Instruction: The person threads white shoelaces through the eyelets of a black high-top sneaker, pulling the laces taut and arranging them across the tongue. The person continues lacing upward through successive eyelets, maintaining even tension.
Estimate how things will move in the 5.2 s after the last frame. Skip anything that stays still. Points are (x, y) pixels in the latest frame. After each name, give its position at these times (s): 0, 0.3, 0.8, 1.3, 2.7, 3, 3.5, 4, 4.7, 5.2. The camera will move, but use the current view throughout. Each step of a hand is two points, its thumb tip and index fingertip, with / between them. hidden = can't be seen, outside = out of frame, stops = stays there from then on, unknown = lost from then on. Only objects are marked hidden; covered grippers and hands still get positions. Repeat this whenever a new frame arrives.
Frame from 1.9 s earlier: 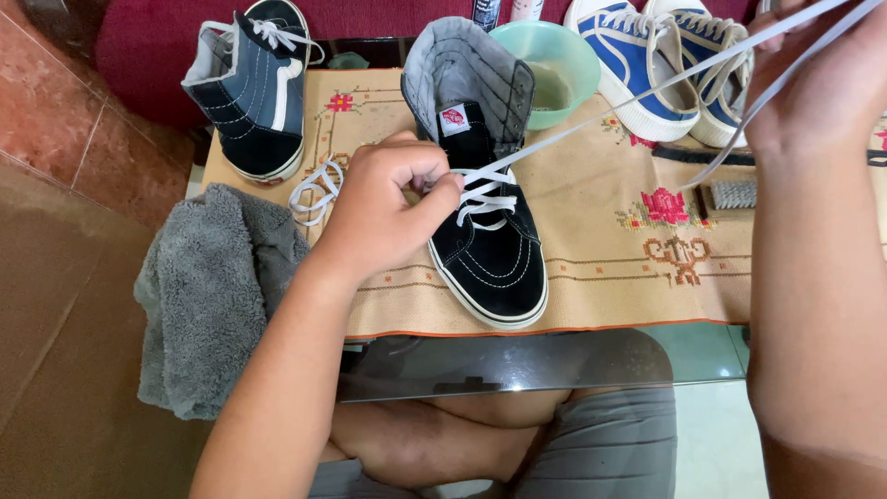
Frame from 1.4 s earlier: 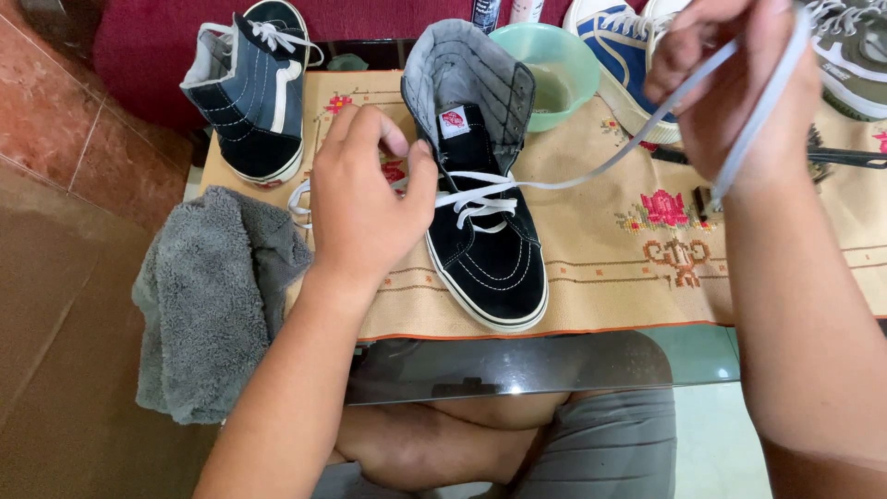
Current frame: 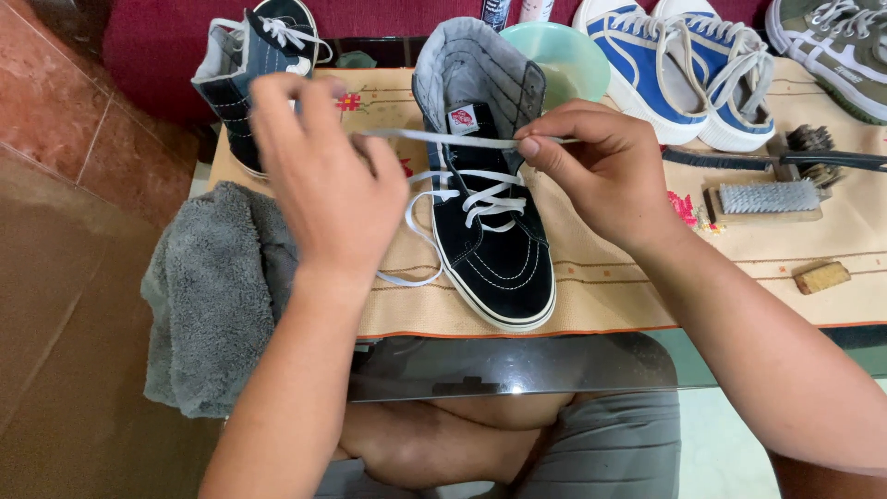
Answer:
white shoelace: (480, 187) (514, 190) (511, 186) (517, 183) (491, 188) stops
left hand: (361, 140)/(349, 108) (501, 166)/(518, 136) (497, 156)/(497, 158) (506, 163)/(505, 167) (473, 134)/(462, 149) (475, 127)/(467, 149) (473, 126)/(463, 152) (468, 126)/(458, 152) (466, 121)/(462, 148) (477, 142)/(473, 157)
right hand: (524, 145)/(522, 140) (515, 156)/(519, 144) (524, 153)/(540, 130) (537, 146)/(552, 117) (607, 176)/(602, 168) (542, 176)/(528, 158) (604, 172)/(611, 160) (575, 170)/(574, 177) (550, 166)/(548, 180) (566, 165)/(556, 135)

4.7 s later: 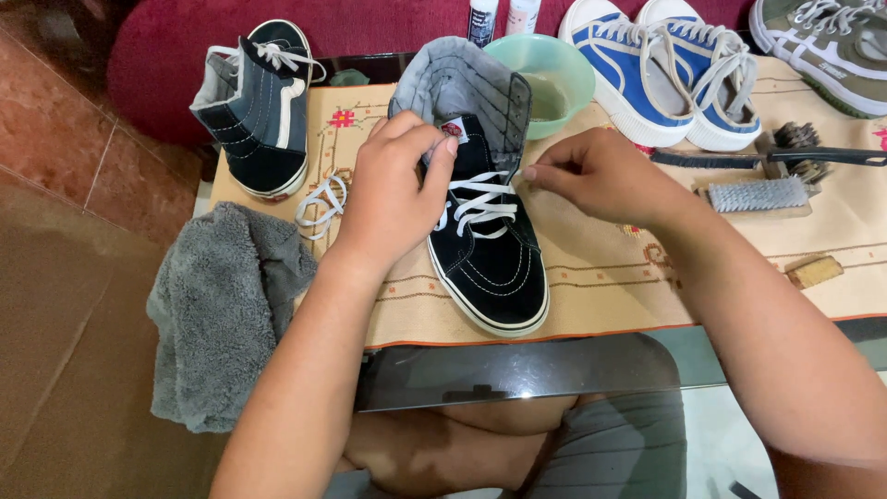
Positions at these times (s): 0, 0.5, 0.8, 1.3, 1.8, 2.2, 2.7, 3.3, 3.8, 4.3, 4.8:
left hand: (450, 137)/(448, 162) (462, 156)/(459, 171) (460, 183)/(467, 188) (461, 185)/(457, 190) (469, 189)/(464, 194) (472, 172)/(466, 185) (465, 194)/(460, 203) (458, 192)/(460, 179) (471, 192)/(480, 173) (460, 156)/(469, 153) (476, 183)/(487, 167)
right hand: (537, 174)/(537, 188) (553, 172)/(542, 144) (523, 183)/(521, 163) (525, 164)/(522, 180) (512, 183)/(510, 169) (513, 188)/(519, 164) (511, 179)/(506, 155) (510, 182)/(532, 173) (526, 179)/(527, 157) (518, 173)/(516, 141) (508, 188)/(518, 153)

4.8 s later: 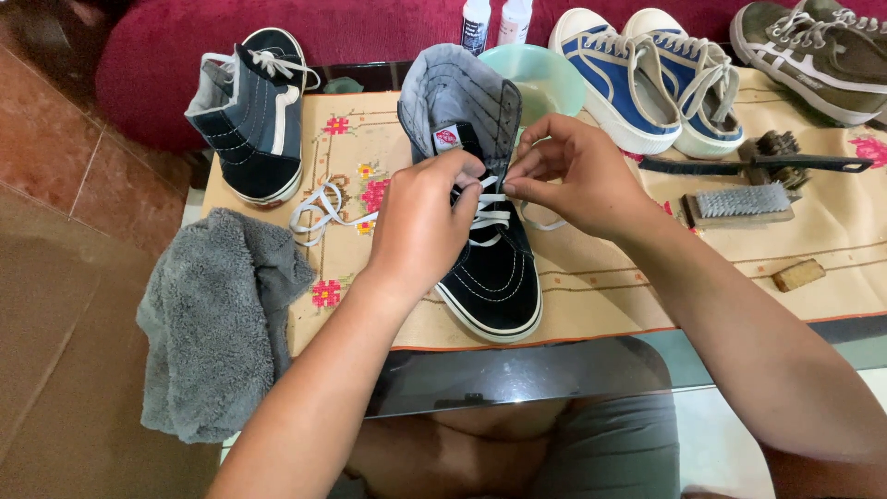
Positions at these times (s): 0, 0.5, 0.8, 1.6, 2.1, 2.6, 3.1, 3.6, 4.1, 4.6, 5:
left hand: (472, 189)/(483, 172) (472, 190)/(487, 169) (446, 167)/(468, 162) (454, 191)/(467, 196) (456, 208)/(458, 201) (452, 204)/(451, 202) (476, 198)/(478, 184) (477, 187)/(474, 195) (481, 166)/(471, 207) (455, 178)/(454, 192) (452, 182)/(453, 196)
right hand: (503, 193)/(512, 159) (514, 187)/(520, 170) (530, 181)/(514, 161) (508, 184)/(514, 157) (511, 179)/(509, 149) (520, 157)/(519, 140) (507, 186)/(514, 153) (500, 182)/(510, 161) (508, 184)/(512, 152) (517, 184)/(504, 153) (513, 178)/(514, 147)

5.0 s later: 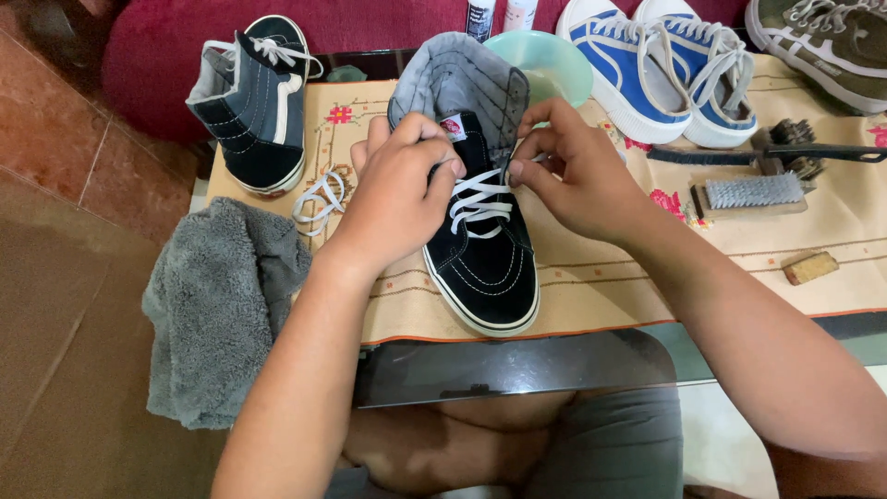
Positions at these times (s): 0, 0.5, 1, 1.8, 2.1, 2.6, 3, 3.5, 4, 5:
white shoelace: (480, 197) (486, 198) (491, 199) (491, 193) (528, 184) (530, 175) (522, 191) (483, 186) (485, 186) (471, 199)
left hand: (453, 171)/(454, 186) (475, 180)/(475, 180) (476, 178)/(471, 184) (467, 167)/(462, 167) (505, 154)/(513, 134) (533, 171)/(531, 168) (522, 198)/(505, 192) (463, 161)/(466, 171) (470, 150)/(481, 145) (423, 160)/(435, 169)
right hand: (516, 167)/(517, 135) (508, 172)/(520, 134) (515, 176)/(512, 151) (803, 27)/(802, 39) (554, 157)/(551, 141) (548, 154)/(552, 133) (568, 153)/(566, 132) outside/(886, 61) outside (470, 158)/(459, 144)

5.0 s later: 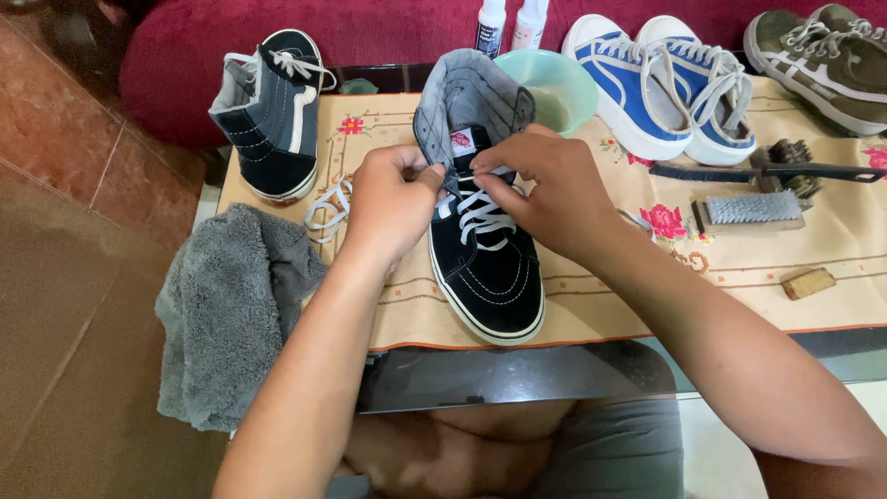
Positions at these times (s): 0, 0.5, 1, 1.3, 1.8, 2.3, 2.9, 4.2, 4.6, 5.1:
left hand: (434, 172)/(446, 181) (434, 171)/(446, 189) (431, 171)/(441, 191) (430, 171)/(442, 189) (436, 184)/(436, 185) (431, 186)/(437, 185) (434, 188)/(437, 180) (435, 181)/(450, 168) (446, 183)/(454, 162) (449, 183)/(454, 163)
right hand: (481, 172)/(471, 158) (474, 180)/(463, 173) (473, 184)/(466, 183) (479, 174)/(471, 168) (476, 169)/(472, 163) (468, 186)/(461, 183) (479, 173)/(475, 167) (480, 172)/(470, 176) (478, 172)/(471, 168) (474, 168)/(469, 162)

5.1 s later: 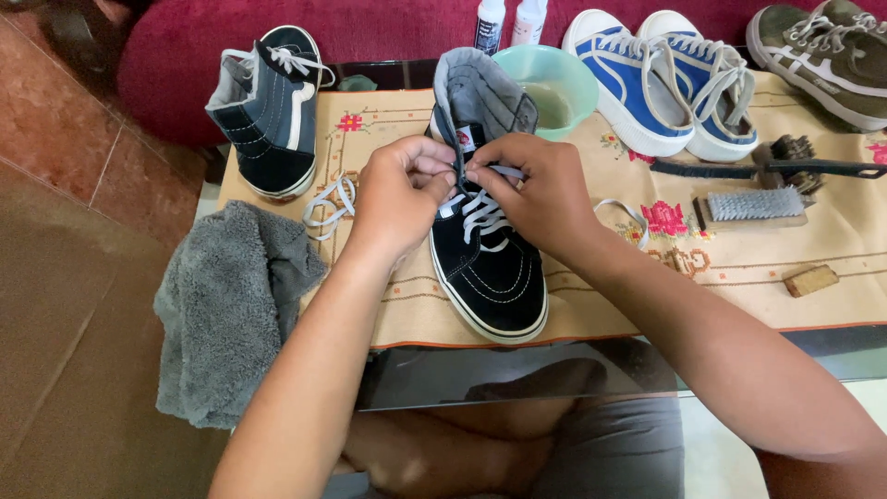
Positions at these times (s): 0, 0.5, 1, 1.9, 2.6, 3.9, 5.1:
left hand: (448, 178)/(453, 158) (456, 177)/(453, 158) (422, 168)/(440, 154) (437, 184)/(443, 172) (429, 180)/(432, 162) (432, 179)/(435, 165) (422, 184)/(435, 164)
right hand: (473, 163)/(468, 158) (474, 169)/(470, 161) (481, 170)/(481, 158) (487, 169)/(488, 158) (498, 165)/(498, 152) (505, 170)/(500, 155) (532, 187)/(522, 169)

